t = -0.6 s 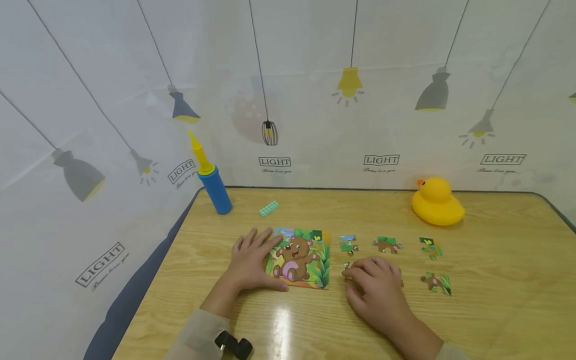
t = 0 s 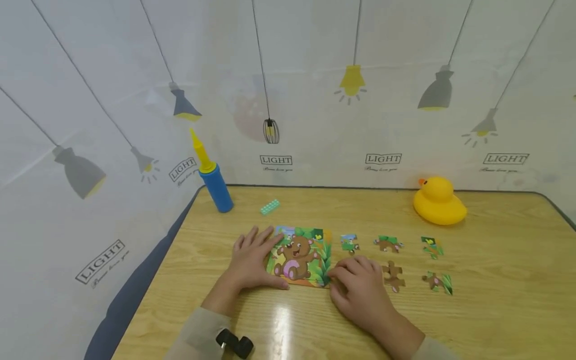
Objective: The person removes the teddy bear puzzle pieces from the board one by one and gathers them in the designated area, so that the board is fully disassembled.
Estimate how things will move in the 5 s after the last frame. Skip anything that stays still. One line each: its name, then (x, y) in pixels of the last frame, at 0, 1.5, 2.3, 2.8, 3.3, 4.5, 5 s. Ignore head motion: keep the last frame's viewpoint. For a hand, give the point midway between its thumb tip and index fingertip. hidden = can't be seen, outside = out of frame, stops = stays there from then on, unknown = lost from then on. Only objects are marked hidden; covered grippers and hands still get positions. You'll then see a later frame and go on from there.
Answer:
yellow-green corner puzzle piece with bear foot: (277, 270) (277, 270) (277, 270) (279, 269) (279, 268) (290, 269) (304, 286)
right hand: (328, 275) (286, 260) (287, 263) (289, 261) (287, 266) (297, 257) (310, 276)

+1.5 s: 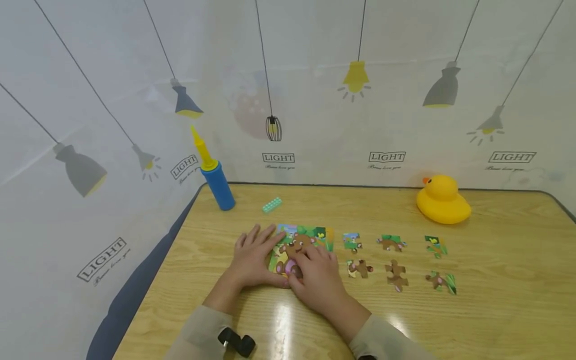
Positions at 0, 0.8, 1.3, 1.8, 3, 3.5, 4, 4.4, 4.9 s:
yellow-green corner puzzle piece with bear foot: (280, 268) (280, 268) (281, 267) (281, 267) (292, 268) (307, 285) (324, 297) (345, 305) (364, 310)
right hand: (288, 259) (289, 262) (292, 260) (289, 264) (300, 256) (312, 275) (328, 289) (348, 295) (366, 298)

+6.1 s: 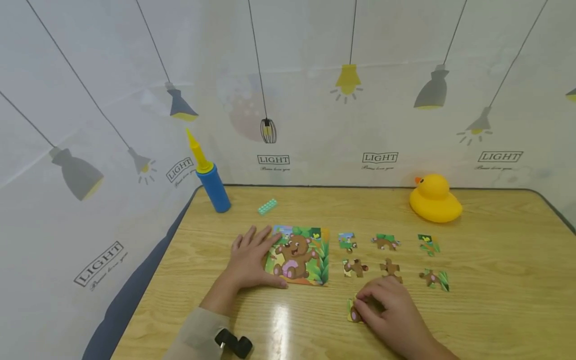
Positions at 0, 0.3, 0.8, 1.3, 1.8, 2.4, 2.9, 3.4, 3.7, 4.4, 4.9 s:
right hand: (351, 297) (345, 298) (328, 292) (308, 281) (295, 262) stops

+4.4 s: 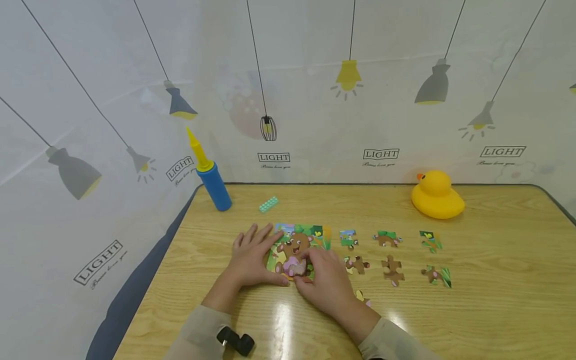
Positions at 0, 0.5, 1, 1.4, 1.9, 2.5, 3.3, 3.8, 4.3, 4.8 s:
puzzle piece with pink belly and brown foot: (296, 266) (297, 265) (296, 265) (296, 264) (295, 269) (301, 281) (322, 285) (360, 285) (396, 283) (400, 288)
right hand: (298, 263) (299, 261) (297, 260) (297, 260) (296, 262) (302, 278) (321, 281) (355, 281) (387, 280) (388, 286)

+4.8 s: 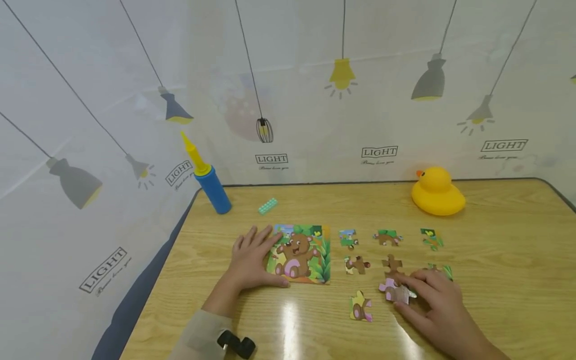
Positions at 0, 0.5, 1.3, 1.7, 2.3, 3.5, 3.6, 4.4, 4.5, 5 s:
puzzle piece with pink belly and brown foot: (395, 291) (401, 303) (399, 308) stops
right hand: (388, 286) (395, 298) (390, 290) (374, 285) (339, 280) (325, 279) (324, 278) (315, 263) stops

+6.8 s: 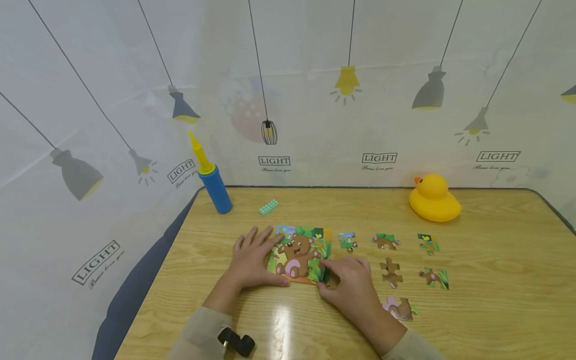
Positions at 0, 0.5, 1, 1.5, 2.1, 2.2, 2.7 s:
green leafy corner puzzle piece: (318, 271) (319, 280) (357, 288) (407, 292) (437, 306) (442, 307) (447, 310)
right hand: (319, 269) (322, 277) (359, 285) (406, 292) (434, 304) (437, 305) (442, 308)

